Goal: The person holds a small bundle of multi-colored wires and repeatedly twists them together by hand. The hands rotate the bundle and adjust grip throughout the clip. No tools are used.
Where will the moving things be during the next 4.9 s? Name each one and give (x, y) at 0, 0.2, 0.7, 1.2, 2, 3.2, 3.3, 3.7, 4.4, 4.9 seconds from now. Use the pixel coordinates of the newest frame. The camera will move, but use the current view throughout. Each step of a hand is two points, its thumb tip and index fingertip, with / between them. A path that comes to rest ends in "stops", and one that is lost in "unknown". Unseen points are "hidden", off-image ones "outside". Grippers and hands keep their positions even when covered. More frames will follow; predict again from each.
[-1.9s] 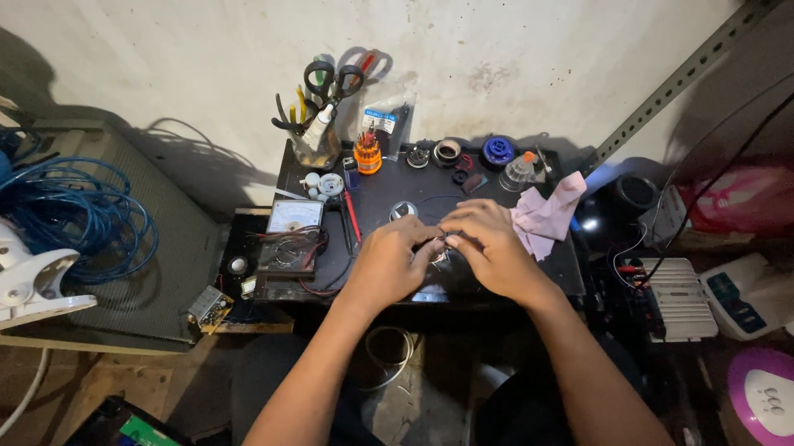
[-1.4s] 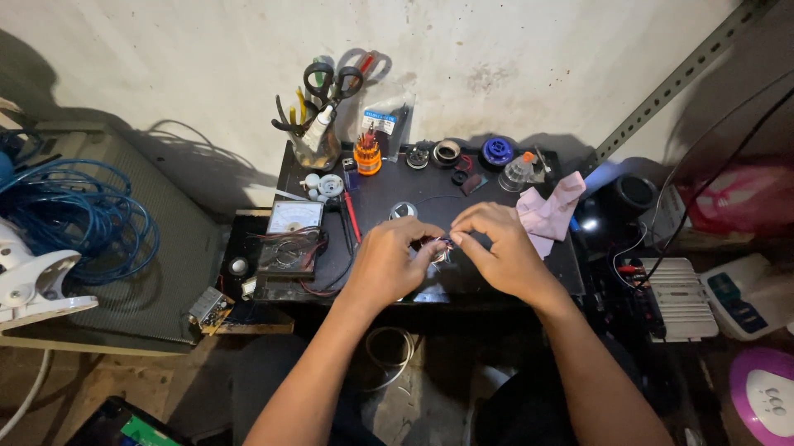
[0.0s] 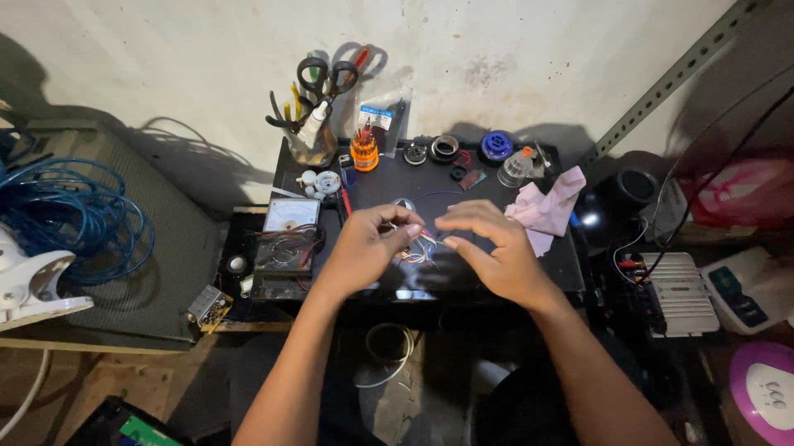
bundle of multi-colored wires: (419, 245) (422, 245) (428, 228) (424, 226) (426, 227) (448, 233) (447, 227) (445, 221) (450, 221) (455, 222)
left hand: (417, 231)/(423, 226) (421, 227)/(429, 222) (441, 235)/(443, 212) (438, 234)/(434, 194) (439, 235)/(438, 199) (440, 229)/(441, 216) (445, 234)/(442, 215) (444, 241)/(435, 187) (450, 236)/(450, 215) (446, 233)/(448, 228)
right hand: (446, 239)/(437, 226) (444, 242)/(441, 238) (451, 233)/(446, 230) (455, 236)/(451, 230) (451, 233)/(446, 232) (466, 222)/(463, 220) (467, 221)/(464, 218) (471, 216)/(465, 219) (475, 220)/(466, 218) (472, 224)/(461, 220)

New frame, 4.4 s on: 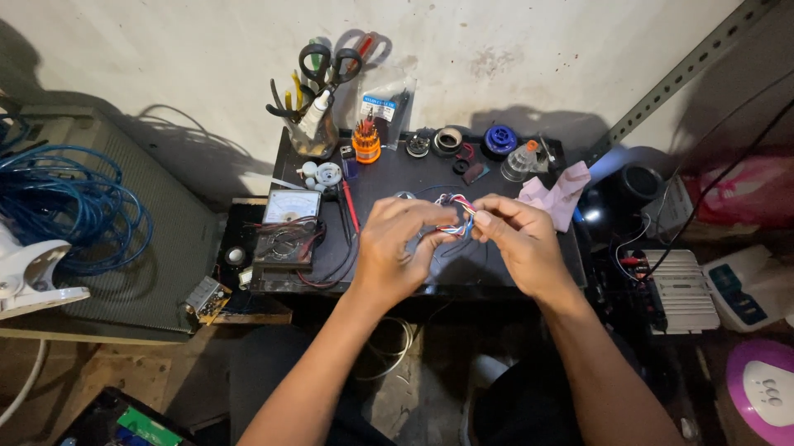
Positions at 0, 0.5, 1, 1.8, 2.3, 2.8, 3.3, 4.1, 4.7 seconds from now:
left hand: (454, 230)/(455, 208) (451, 227)/(452, 222) (454, 229)/(456, 214) (452, 226)/(460, 228) (457, 220)/(463, 219) (455, 220)/(464, 220) (446, 217)/(454, 218) (438, 209)/(443, 209) (448, 226)/(446, 219)
right hand: (479, 214)/(470, 212) (477, 218)/(465, 214) (476, 214)/(472, 218) (471, 217)/(465, 225) (464, 220)/(466, 216) (465, 219)/(464, 216) (466, 222)/(465, 214) (470, 212)/(472, 208) (459, 226)/(457, 223)

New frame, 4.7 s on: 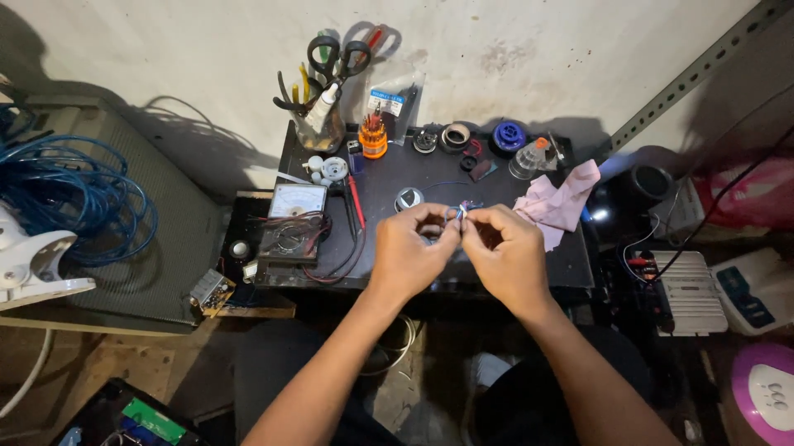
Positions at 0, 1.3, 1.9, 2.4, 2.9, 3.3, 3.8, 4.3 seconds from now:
bundle of multi-colored wires: (463, 212) (464, 205) (464, 214) (466, 218) (462, 209) (449, 214) (442, 208) (438, 207)
left hand: (456, 223)/(454, 216) (457, 219)/(459, 215) (461, 224)/(468, 217) (463, 231)/(471, 221) (464, 217)/(468, 211) (449, 205)/(455, 209) (450, 200)/(452, 204) (450, 203)/(447, 205)
right hand: (467, 223)/(465, 221) (472, 216)/(468, 215) (470, 226)/(470, 216) (462, 230)/(468, 223) (467, 216)/(471, 210) (457, 237)/(459, 237) (459, 214)/(461, 218) (453, 222)/(465, 209)

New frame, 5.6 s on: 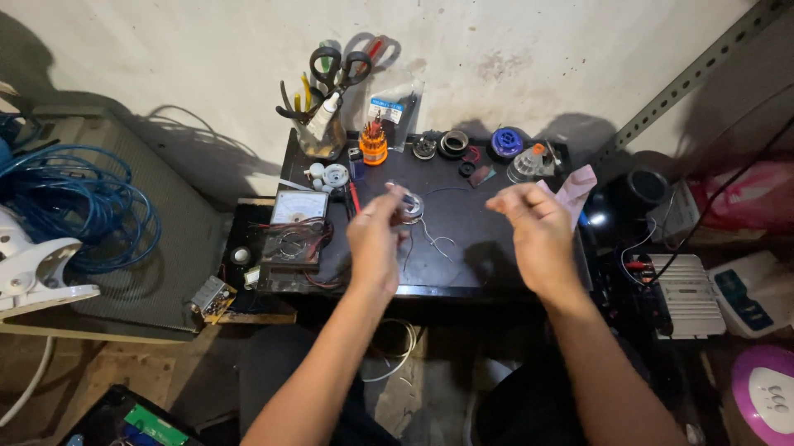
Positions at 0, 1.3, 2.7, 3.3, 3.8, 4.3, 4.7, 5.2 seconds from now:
bundle of multi-colored wires: (404, 202) (371, 170) (447, 211) (441, 217) (446, 219) (451, 223) (456, 231) (452, 223)
left hand: (400, 191)/(405, 195) (365, 186)/(376, 183) (433, 199)/(443, 206) (457, 218)/(449, 205) (462, 223)/(457, 211) (468, 228)/(466, 216) (468, 229)/(468, 228) (472, 231)/(464, 219)
right hand: (506, 194)/(503, 199) (530, 190)/(541, 176) (469, 219)/(470, 215) (470, 221)/(469, 219) (468, 217)/(469, 216) (470, 222)/(475, 219) (467, 240)/(470, 209) (477, 220)/(471, 222)

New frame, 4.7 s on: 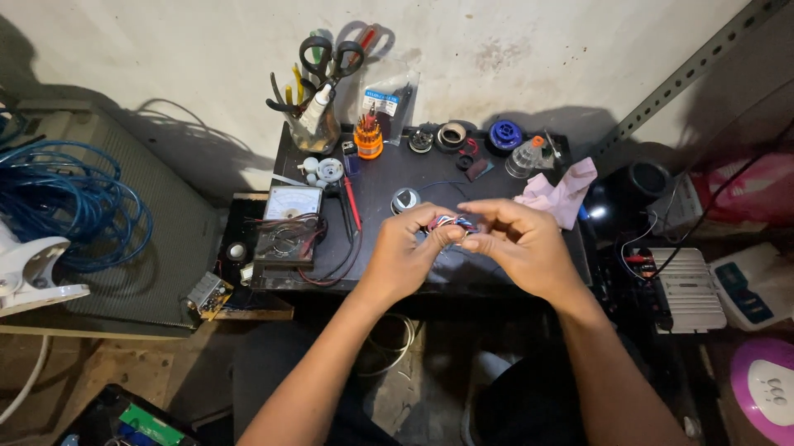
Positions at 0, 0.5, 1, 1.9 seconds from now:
bundle of multi-colored wires: (452, 227) (448, 218) (443, 213) (442, 205)
left hand: (464, 225)/(464, 224) (468, 227)/(460, 215) (467, 226)/(454, 217) (456, 221)/(449, 213)
right hand: (464, 236)/(466, 205) (473, 216)/(467, 218) (471, 225)/(472, 222) (494, 202)/(493, 202)

